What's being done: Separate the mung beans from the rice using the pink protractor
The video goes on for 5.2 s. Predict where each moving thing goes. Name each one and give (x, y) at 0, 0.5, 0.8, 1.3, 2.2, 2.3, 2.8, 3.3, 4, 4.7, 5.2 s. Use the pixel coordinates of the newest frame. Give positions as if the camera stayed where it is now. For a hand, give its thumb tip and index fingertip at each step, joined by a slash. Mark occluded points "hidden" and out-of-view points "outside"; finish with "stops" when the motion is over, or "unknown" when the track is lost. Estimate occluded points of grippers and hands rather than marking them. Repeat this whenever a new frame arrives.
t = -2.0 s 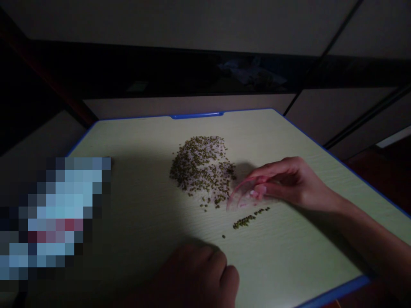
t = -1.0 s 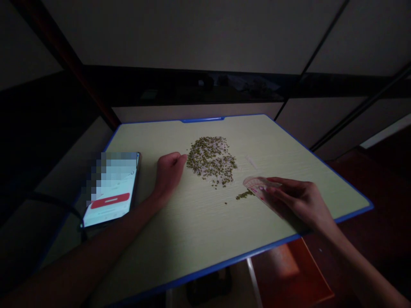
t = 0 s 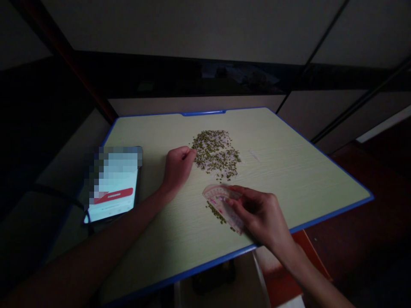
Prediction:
pink protractor: (223, 205) (217, 202) (208, 191) (192, 201) (221, 171) (240, 145) (251, 149) (257, 145) (238, 166) (255, 154) (257, 151)
right hand: (230, 201)/(224, 190) (222, 200)/(215, 189) (215, 190)/(205, 181) (197, 192)/(183, 193) (228, 163)/(215, 155) (244, 143)/(238, 136) (252, 145)/(247, 142) (257, 142)/(254, 138) (244, 163)/(237, 156) (256, 152)/(252, 148) (257, 149)/(253, 146)

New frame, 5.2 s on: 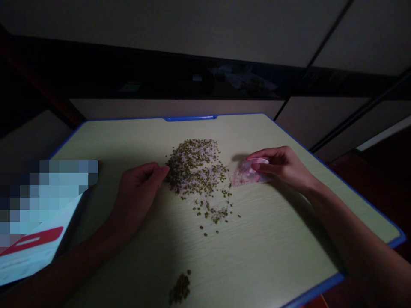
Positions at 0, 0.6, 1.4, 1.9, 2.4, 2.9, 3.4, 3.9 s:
pink protractor: (250, 171) (246, 174) (252, 174) (248, 196) (251, 214) (222, 251) (236, 230) (213, 237)
right hand: (250, 168)/(246, 164) (248, 170)/(242, 164) (252, 172)/(247, 167) (250, 190)/(242, 184) (258, 212)/(251, 202) (236, 255)/(226, 238) (254, 239)/(247, 223) (226, 243)/(217, 227)

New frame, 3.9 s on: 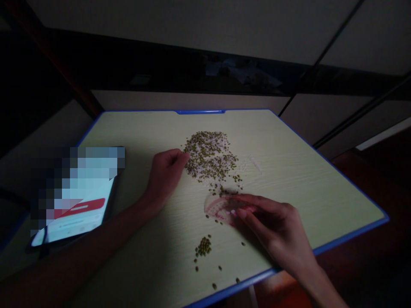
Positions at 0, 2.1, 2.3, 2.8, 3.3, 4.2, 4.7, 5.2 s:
pink protractor: (228, 210) (277, 214) (290, 179) (261, 176) (253, 173) (252, 172) (265, 172) (260, 153)
right hand: (239, 213)/(231, 202) (291, 235)/(278, 241) (295, 191)/(291, 195) (266, 180)/(264, 190) (255, 176)/(256, 188) (254, 173)/(255, 185) (267, 169)/(266, 180) (271, 153)/(258, 152)

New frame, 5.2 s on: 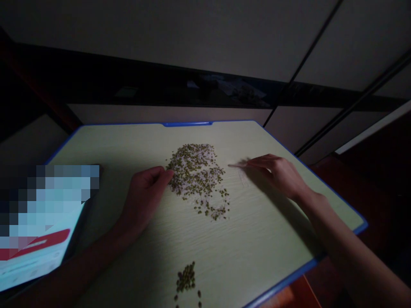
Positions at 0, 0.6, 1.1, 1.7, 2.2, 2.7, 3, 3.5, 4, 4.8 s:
pink protractor: (247, 165) (251, 188) (238, 179) (242, 182) (251, 189) (265, 184) (250, 197) (242, 205) (229, 244) (260, 236)
right hand: (257, 165)/(245, 164) (269, 191)/(247, 187) (255, 178)/(234, 177) (255, 176)/(237, 178) (265, 183)/(245, 186) (277, 191)/(272, 181) (254, 200)/(250, 195) (251, 214)/(235, 202) (268, 307)/(240, 246) (279, 248)/(276, 249)

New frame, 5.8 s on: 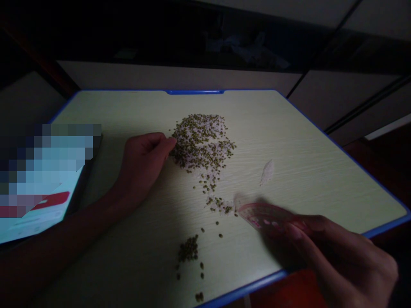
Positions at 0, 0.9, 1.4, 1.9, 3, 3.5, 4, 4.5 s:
pink protractor: (270, 218) (266, 216) (258, 230) (261, 231) (261, 224) (263, 226) (263, 215) (265, 217)
right hand: (288, 229)/(288, 241) (283, 226)/(280, 235) (275, 240)/(274, 254) (277, 241)/(280, 257) (277, 238)/(279, 255) (281, 240)/(284, 251) (278, 225)/(276, 232) (285, 228)/(284, 236)

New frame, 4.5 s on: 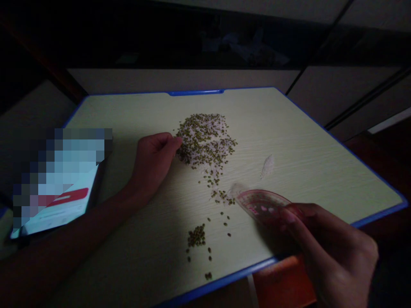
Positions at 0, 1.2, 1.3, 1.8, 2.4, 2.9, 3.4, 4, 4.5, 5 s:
pink protractor: (265, 206) (259, 215) (260, 214) (261, 208) (260, 206) (262, 210) (259, 205) (262, 214) (260, 216) (251, 222)
right hand: (283, 215)/(283, 222) (276, 223)/(274, 233) (275, 221)/(274, 230) (274, 217)/(273, 223) (274, 216)/(272, 221) (276, 218)/(275, 222) (272, 212)/(271, 216) (276, 221)/(275, 227) (275, 225)/(276, 229) (267, 228)/(266, 239)

